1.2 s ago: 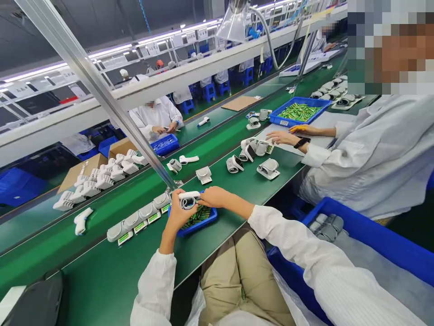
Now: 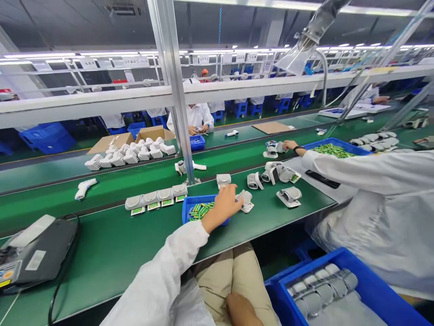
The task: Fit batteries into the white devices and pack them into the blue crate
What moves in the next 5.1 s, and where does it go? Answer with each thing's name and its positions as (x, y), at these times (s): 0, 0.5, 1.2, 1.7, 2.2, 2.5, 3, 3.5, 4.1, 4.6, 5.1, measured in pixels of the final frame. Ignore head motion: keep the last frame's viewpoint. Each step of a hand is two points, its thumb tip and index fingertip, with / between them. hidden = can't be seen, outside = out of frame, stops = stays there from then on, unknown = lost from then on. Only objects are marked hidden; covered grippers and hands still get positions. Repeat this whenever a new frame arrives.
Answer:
white wrist monitor with grey cuff: (180, 168) (176, 168) (157, 168) (207, 192) (219, 192) (218, 200) (212, 201) (207, 202) (204, 199) (208, 202) (203, 198)
left hand: (241, 198)/(238, 188) (177, 171)/(173, 166) (156, 175)/(153, 168) (203, 200)/(199, 190) (213, 195)/(213, 178) (207, 185)/(208, 183) (209, 184)/(210, 186) (206, 189)/(206, 190) (201, 187)/(200, 189) (204, 191)/(202, 193) (194, 192)/(193, 193)

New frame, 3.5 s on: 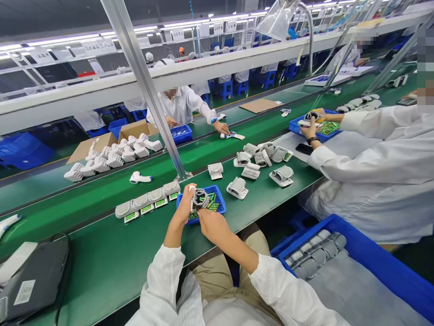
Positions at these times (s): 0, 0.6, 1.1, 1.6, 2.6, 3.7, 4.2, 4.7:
white wrist monitor with grey cuff: (199, 199) (195, 196) (200, 199) (195, 195) (307, 269) hidden hidden hidden
left hand: (196, 185)/(197, 186) (190, 184)/(190, 186) (194, 188)/(194, 189) (185, 190)/(184, 191) (272, 271)/(278, 251) (208, 252)/(214, 246) (200, 244)/(205, 243) (201, 241)/(204, 241)
right hand: (200, 214)/(199, 217) (200, 211)/(198, 212) (201, 221)/(196, 214) (200, 218)/(196, 212) (307, 267)/(305, 270) unknown

